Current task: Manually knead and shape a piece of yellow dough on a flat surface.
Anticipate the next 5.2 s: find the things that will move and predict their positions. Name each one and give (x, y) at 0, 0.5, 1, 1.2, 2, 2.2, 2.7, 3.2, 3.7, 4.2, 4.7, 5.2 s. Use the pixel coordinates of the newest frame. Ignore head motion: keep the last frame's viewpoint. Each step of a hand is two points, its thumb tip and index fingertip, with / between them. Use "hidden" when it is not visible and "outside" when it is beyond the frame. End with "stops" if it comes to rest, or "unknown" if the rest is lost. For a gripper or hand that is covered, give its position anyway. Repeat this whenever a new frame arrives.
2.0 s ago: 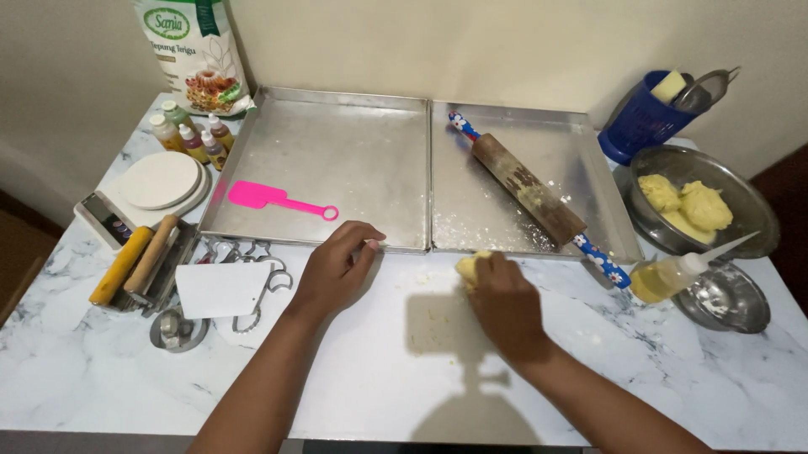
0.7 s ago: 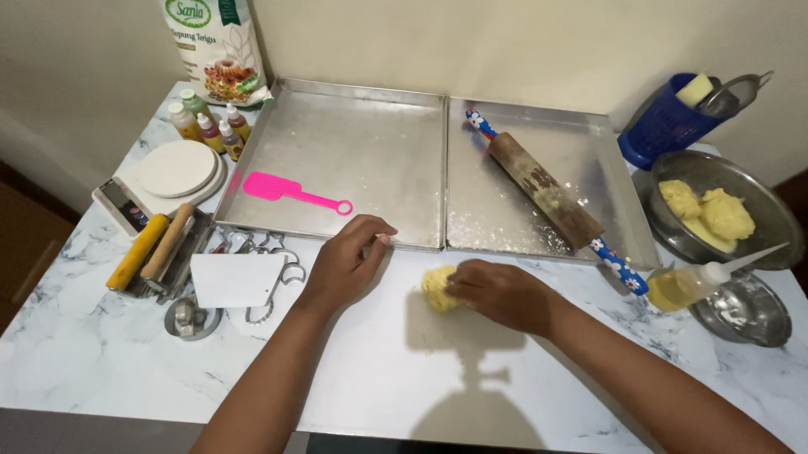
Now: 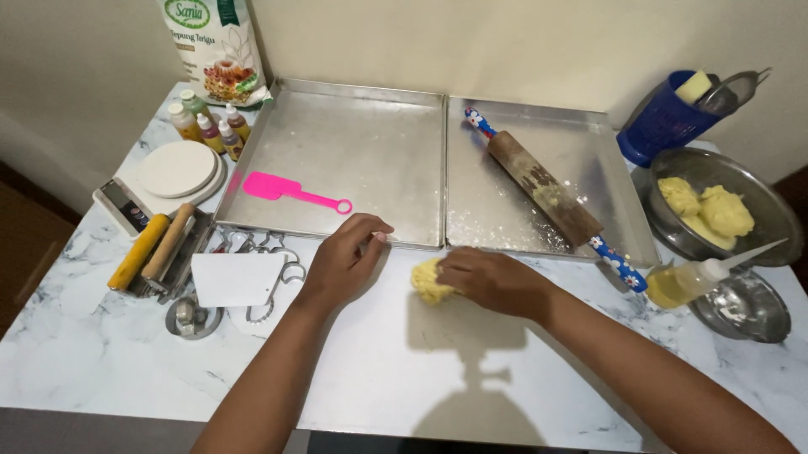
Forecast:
small lump of yellow dough: (431, 280) (464, 308) (463, 317) (458, 320) (456, 315) (460, 316) (464, 313) (463, 314) (461, 310) stops
right hand: (450, 287)/(438, 277) (490, 305)/(477, 283) (469, 302)/(447, 294) (469, 318)/(438, 299) (463, 304)/(444, 298) (469, 309)/(450, 300) (486, 319)/(482, 312) (490, 320)/(457, 289) (486, 314)/(457, 295) (474, 296)/(457, 288) (495, 301)/(461, 276) (477, 302)/(438, 289)

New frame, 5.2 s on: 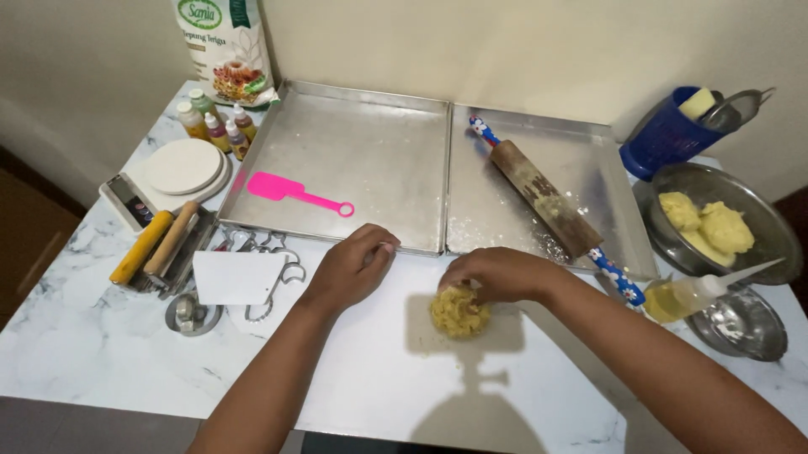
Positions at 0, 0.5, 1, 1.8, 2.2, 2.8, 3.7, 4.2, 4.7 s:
small lump of yellow dough: (458, 313) (453, 312) (451, 322) (484, 316) (473, 322) (429, 298) (429, 327) (405, 299) (421, 303)
right hand: (477, 308)/(439, 294) (474, 311)/(434, 287) (470, 344)/(444, 310) (507, 318)/(489, 314) (494, 342)/(465, 294) (445, 311)/(436, 278) (452, 339)/(425, 307) (431, 304)/(408, 283) (444, 300)/(413, 276)

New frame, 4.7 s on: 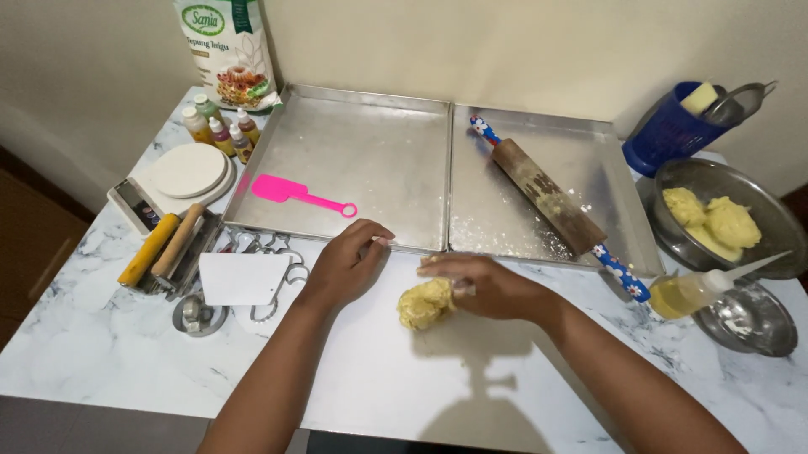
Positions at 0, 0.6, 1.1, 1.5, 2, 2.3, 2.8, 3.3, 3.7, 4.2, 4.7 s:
small lump of yellow dough: (424, 304) (422, 306) (422, 306) (422, 306) (422, 306) (422, 306) (414, 313) (427, 303) (398, 380) (418, 325) (428, 319)
right hand: (447, 300)/(416, 276) (442, 279)/(430, 269) (448, 284)/(442, 268) (453, 271)/(414, 259) (452, 277)/(398, 264) (454, 276)/(398, 264) (425, 305)/(401, 293) (426, 325)/(401, 287) (405, 395)/(388, 352) (426, 353)/(411, 311) (433, 337)/(412, 282)

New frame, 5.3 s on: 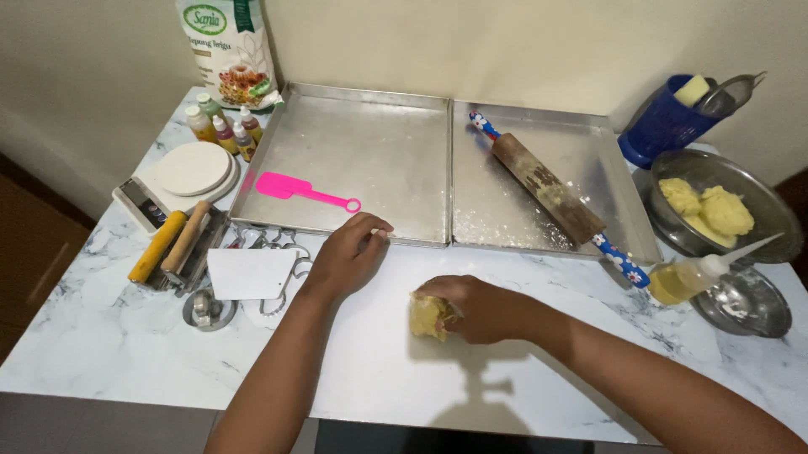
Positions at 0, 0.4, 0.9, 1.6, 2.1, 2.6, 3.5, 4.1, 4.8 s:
small lump of yellow dough: (429, 315) (425, 311) (416, 303) (418, 298) (419, 298) (417, 298) (400, 308) (451, 303) (453, 313)
right hand: (448, 333)/(413, 295) (435, 310)/(417, 298) (429, 300)/(413, 283) (436, 299)/(407, 283) (426, 294)/(393, 270) (427, 294)/(403, 282) (414, 316)/(398, 303) (464, 313)/(440, 298) (475, 324)/(449, 302)

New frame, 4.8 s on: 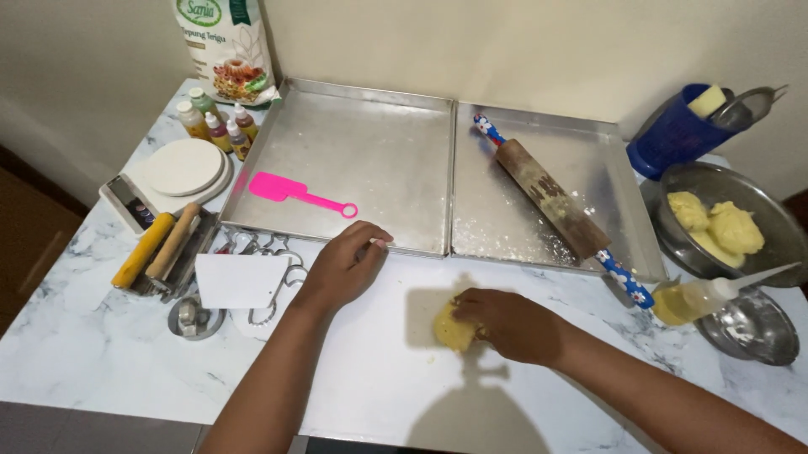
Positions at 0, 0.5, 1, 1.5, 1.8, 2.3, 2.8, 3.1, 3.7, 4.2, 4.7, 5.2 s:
small lump of yellow dough: (452, 327) (433, 307) (437, 303) (432, 306) (433, 305) (428, 300) (431, 297) (440, 299) (432, 299) (420, 312) (478, 288) (489, 296)
right hand: (474, 339)/(449, 314) (456, 311)/(439, 300) (463, 313)/(438, 290) (438, 336)/(440, 295) (453, 321)/(435, 288) (458, 309)/(429, 289) (446, 311)/(420, 297) (467, 298)/(446, 283) (447, 279)/(438, 277) (413, 310)/(402, 296) (487, 311)/(467, 297) (504, 316)/(482, 283)

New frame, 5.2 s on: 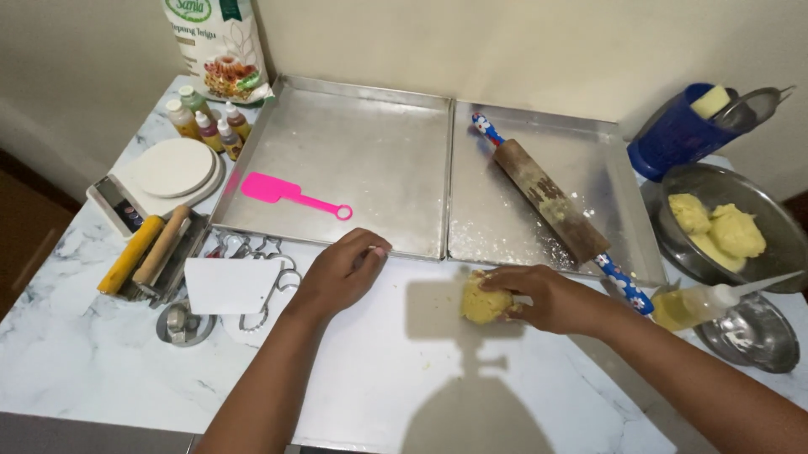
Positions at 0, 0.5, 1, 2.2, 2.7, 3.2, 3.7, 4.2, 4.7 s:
small lump of yellow dough: (485, 299) (451, 288) (463, 294) (456, 329) (443, 319) (438, 317) (458, 323) stops
white plastic dough scraper: (231, 286) (231, 286) (231, 286) (231, 286) (231, 286) (245, 278) (256, 265) (461, 299) (492, 323)
left hand: (382, 250)/(386, 252) (392, 254)/(394, 253) (388, 255)/(392, 255) (389, 255)/(394, 254) (349, 232)/(352, 225) (228, 307)/(248, 251) (252, 291)/(263, 242) (445, 315)/(444, 286) (483, 327)/(476, 306)
right hand: (501, 319)/(478, 286) (472, 306)/(459, 284) (475, 295)/(475, 272) (468, 332)/(459, 311) (462, 311)/(444, 296) (455, 309)/(440, 291) (471, 309)/(453, 268) (458, 302)/(501, 242) (489, 292)/(487, 254)

